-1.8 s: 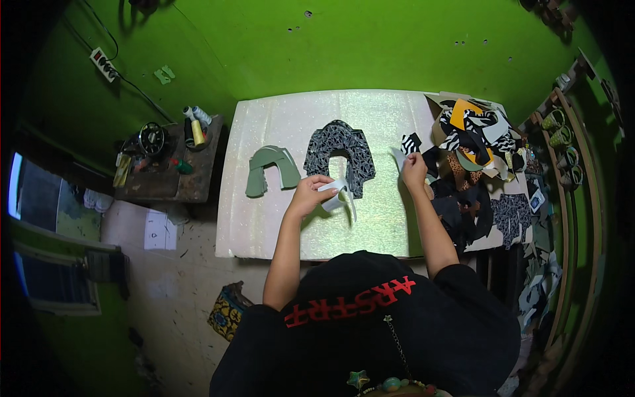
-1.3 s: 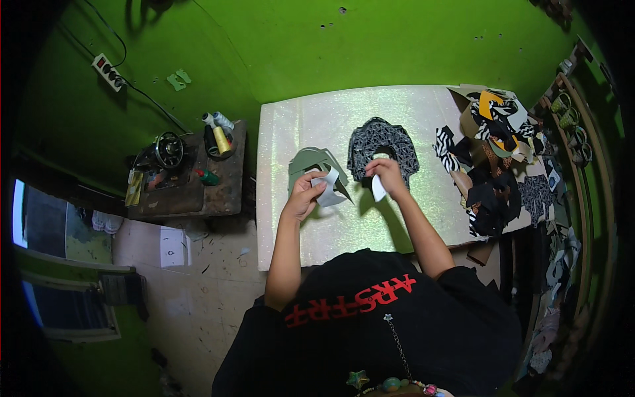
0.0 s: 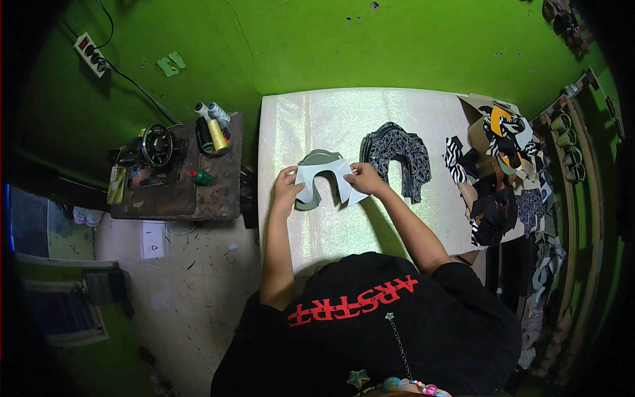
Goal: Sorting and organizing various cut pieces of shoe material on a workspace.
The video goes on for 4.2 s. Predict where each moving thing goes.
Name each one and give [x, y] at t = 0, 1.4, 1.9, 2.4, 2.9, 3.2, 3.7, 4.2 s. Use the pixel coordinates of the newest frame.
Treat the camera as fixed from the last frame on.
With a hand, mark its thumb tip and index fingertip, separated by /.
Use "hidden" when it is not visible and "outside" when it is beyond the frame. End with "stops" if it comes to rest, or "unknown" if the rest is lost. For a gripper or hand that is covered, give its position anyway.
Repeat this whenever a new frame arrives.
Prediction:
small white crescent piece: [355, 194] [328, 174] [318, 165] stops
left hand: [304, 187]/[296, 169] [318, 179]/[317, 176] [307, 173]/[301, 173] [307, 175]/[300, 176] [332, 191]/[331, 186] [377, 199]/[378, 196] [448, 218]/[448, 214] [459, 212]/[453, 209]
right hand: [344, 178]/[346, 179] [329, 174]/[329, 173] [333, 165]/[337, 163] [334, 167]/[342, 166] [359, 189]/[359, 188] [396, 200]/[395, 198] [468, 211]/[469, 209] [466, 207]/[471, 198]

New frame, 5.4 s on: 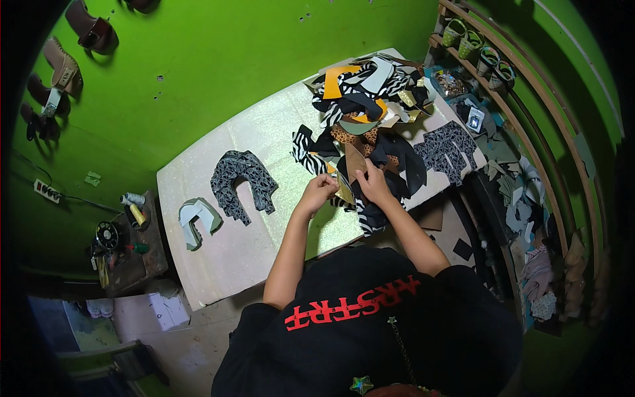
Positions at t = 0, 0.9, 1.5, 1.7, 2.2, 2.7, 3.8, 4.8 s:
gold glitter U-shaped shoe piece: [343, 189] [306, 183] [278, 173] [274, 173] [251, 183] [237, 191] [194, 208] [197, 218]
tan crescent piece: [355, 162] [353, 167] [361, 150] [344, 168] [338, 181] [315, 212] [208, 196] [202, 206]
left hand: [337, 186]/[335, 187] [287, 184]/[287, 187] [246, 191]/[260, 171] [241, 194]/[256, 173] [223, 203]/[239, 183] [210, 208]/[226, 192] [186, 241]/[184, 240] [198, 240]/[194, 240]
right hand: [358, 170]/[364, 167] [360, 174]/[365, 172] [358, 161]/[356, 160] [337, 179]/[350, 168] [341, 183]/[347, 177] [331, 210]/[332, 203] [208, 200]/[213, 189] [216, 203]/[217, 196]

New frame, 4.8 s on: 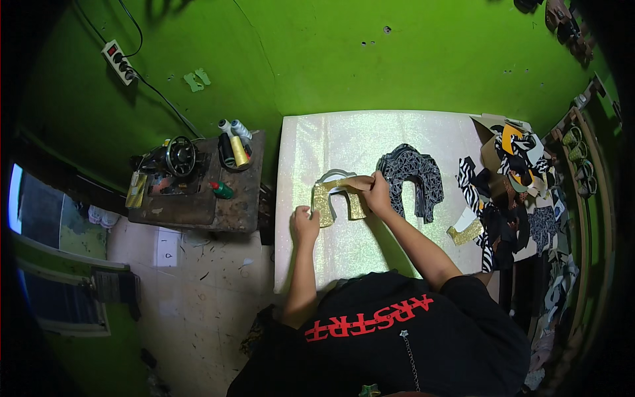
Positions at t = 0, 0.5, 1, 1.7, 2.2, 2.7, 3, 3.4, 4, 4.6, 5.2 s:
gold glitter U-shaped shoe piece: [328, 191] [349, 187] stops
tan crescent piece: [354, 183] [337, 186] [337, 183] stops
gold and white shoe piece: [466, 228] [466, 228] [466, 228] [466, 228] [466, 228] [466, 228] [466, 228] [466, 228] [466, 228] [458, 228] [458, 240]
left hand: [317, 214]/[309, 211] [326, 192]/[325, 193] [322, 190]/[320, 190] [322, 189]/[314, 193] [328, 192]/[311, 193] [334, 198]/[313, 192] [332, 199]/[308, 189] [340, 198]/[308, 182] [410, 208]/[405, 190] [446, 240]/[446, 230] [471, 225]/[459, 225]
right hand: [366, 187]/[373, 180] [342, 197]/[346, 184] [349, 181]/[355, 185] [351, 181]/[362, 183] [352, 183]/[364, 175] [348, 200]/[364, 183] [347, 203]/[363, 187] [365, 206]/[372, 185] [439, 224]/[452, 212] [467, 242]/[471, 234] [501, 213]/[510, 201]

